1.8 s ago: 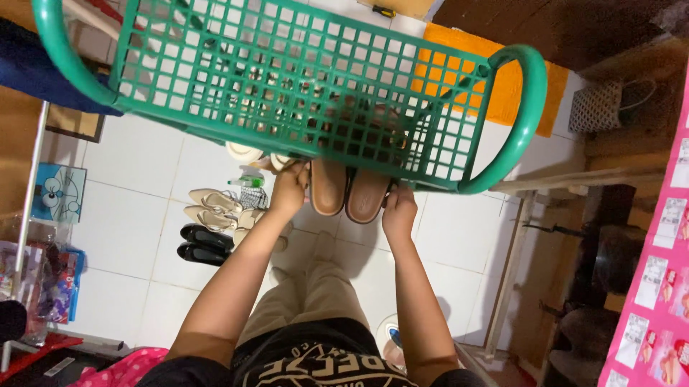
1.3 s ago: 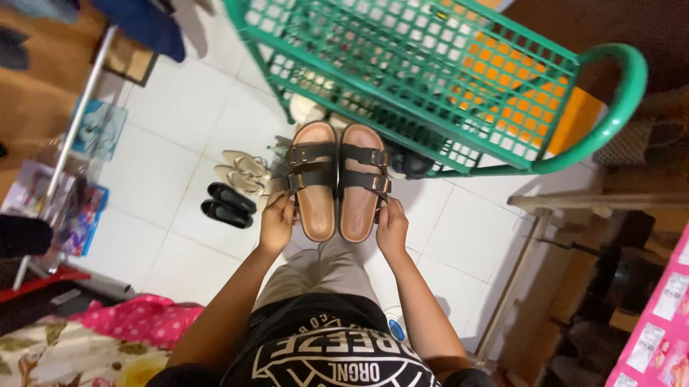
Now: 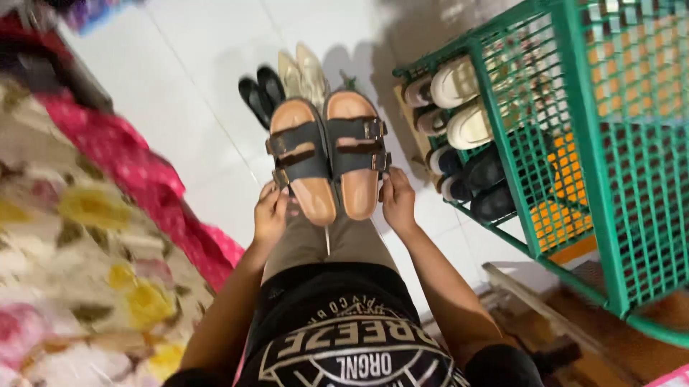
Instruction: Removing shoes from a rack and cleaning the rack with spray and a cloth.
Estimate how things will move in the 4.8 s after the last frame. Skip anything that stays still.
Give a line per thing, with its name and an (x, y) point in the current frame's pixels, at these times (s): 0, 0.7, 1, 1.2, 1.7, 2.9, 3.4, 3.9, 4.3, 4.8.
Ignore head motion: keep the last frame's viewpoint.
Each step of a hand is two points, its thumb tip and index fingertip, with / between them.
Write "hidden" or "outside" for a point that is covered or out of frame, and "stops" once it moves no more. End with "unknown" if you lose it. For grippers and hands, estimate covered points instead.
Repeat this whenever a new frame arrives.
pair of brown buckle sandals: (326, 156) (352, 181) (349, 180) (346, 175) (346, 174) (331, 148) stops
left hand: (284, 193)/(291, 186) (333, 208)/(331, 201) (331, 202)/(332, 197) (330, 198)/(331, 192) (333, 195)/(335, 194) (332, 194)/(329, 193) (333, 196)/(324, 193) (346, 183)/(336, 168) (344, 168)/(329, 146) (351, 176)/(328, 145)
right hand: (386, 178)/(381, 172) (385, 184)/(382, 184) (377, 180)/(375, 177) (375, 175)/(372, 171) (370, 172)/(370, 169) (366, 174)/(372, 167) (367, 181)/(373, 173) (352, 181)/(357, 166) (349, 167)/(356, 140) (360, 178)/(376, 138)

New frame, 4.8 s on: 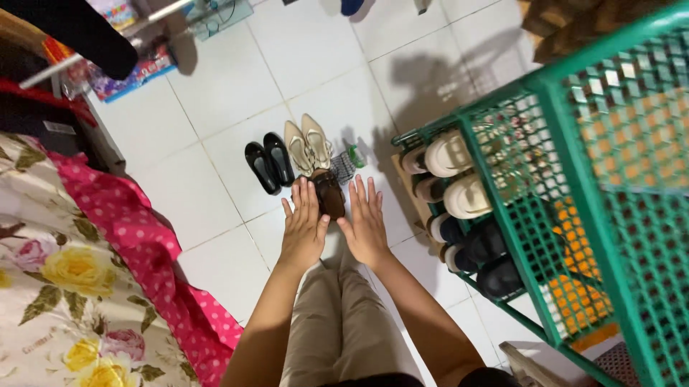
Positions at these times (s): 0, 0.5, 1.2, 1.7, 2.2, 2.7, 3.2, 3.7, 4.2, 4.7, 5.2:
pair of cream clogs with charms: (474, 172) (474, 172) (474, 172) (474, 172) (474, 172) (474, 172) (474, 172) (474, 172) (512, 184) (504, 197) (485, 227)
left hand: (326, 215)/(308, 184) (325, 184)/(303, 140) (407, 225)/(424, 167) (477, 293)/(515, 253) (508, 315)/(543, 284) (506, 298)/(544, 265) (512, 261)/(519, 246) (468, 185)/(471, 170) (448, 164)/(446, 150) (438, 183)/(449, 163) (416, 225)/(417, 201)
right hand: (336, 217)/(353, 181) (337, 184)/(356, 134) (416, 220)/(473, 192) (475, 309)/(531, 303) (498, 322)/(544, 320) (509, 305)/(545, 297) (509, 275)/(541, 267) (478, 234)/(487, 227) (464, 215)/(460, 212) (455, 223)/(469, 221) (430, 256)/(445, 258)

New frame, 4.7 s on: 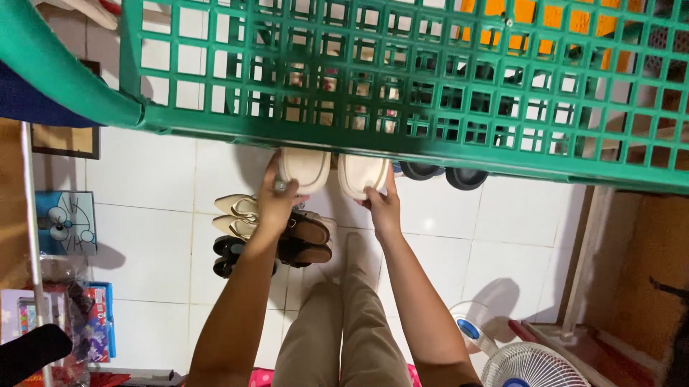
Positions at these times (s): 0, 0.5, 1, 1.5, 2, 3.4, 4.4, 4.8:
pair of cream clogs with charms: (334, 134) (348, 196) (299, 256) outside outside outside (244, 361) (265, 338)
left hand: (297, 184)/(280, 153) (309, 266)/(291, 234) outside/(216, 345) outside unknown
right hand: (368, 188)/(387, 160) (373, 263)/(399, 235) (365, 370)/(405, 305) outside outside outside (257, 367)/(248, 347) (277, 346)/(270, 326)

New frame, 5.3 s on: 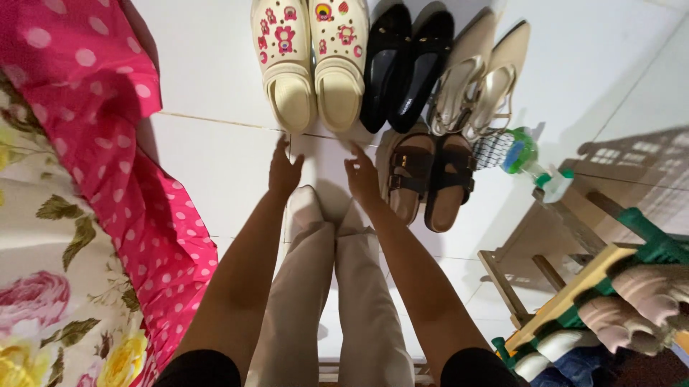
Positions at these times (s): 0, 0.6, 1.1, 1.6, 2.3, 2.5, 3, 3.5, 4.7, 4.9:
left hand: (301, 155)/(282, 133) (376, 252)/(349, 199) outside unknown
right hand: (345, 162)/(350, 141) (394, 253)/(430, 209) outside unknown

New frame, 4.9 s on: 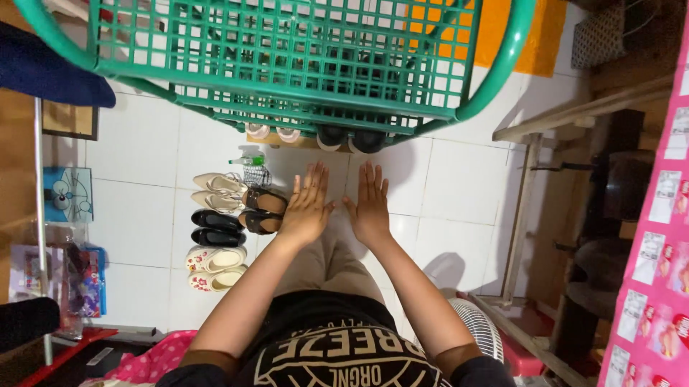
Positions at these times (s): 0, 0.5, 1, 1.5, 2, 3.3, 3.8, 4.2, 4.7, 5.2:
pair of black slide sandals: (351, 118) (351, 118) (356, 138) (352, 146) (322, 174) (223, 371) (242, 340) (259, 303) (264, 296) (265, 300)
left hand: (333, 201)/(323, 166) (341, 195)/(335, 174) (331, 181)/(319, 170) (331, 185)/(317, 174) (310, 221)/(293, 202) (293, 378)/(274, 377) (306, 343)/(292, 346) (309, 304)/(299, 311) (297, 295)/(287, 304) (299, 302)/(295, 304)
right hand: (344, 198)/(365, 166) (350, 193)/(368, 171) (375, 184)/(380, 183) (375, 184)/(376, 180) (357, 215)/(368, 199) (313, 330)/(310, 305) (312, 306)/(306, 288) (307, 277)/(302, 265) (299, 272)/(295, 257) (304, 272)/(299, 259)

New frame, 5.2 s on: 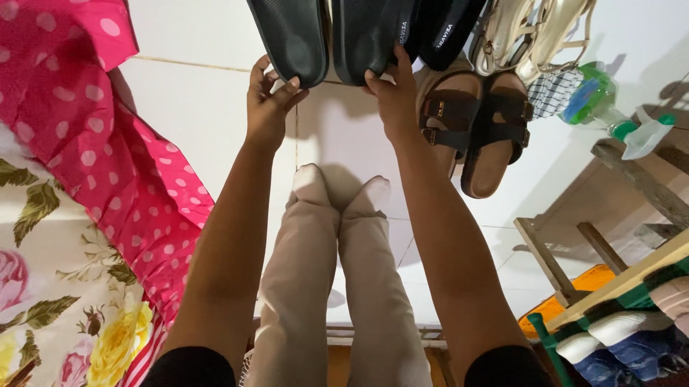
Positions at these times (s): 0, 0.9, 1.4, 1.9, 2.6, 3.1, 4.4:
pair of black slide sandals: (328, 27) (334, 155) (331, 171) outside stops
left hand: (295, 80)/(277, 54) (322, 197)/(310, 178) (326, 190)/(304, 175) (373, 312)/(371, 281) outside unknown
right hand: (369, 71)/(397, 41) (362, 192)/(376, 175) (361, 198)/(378, 179) (401, 310)/(419, 283) outside unknown

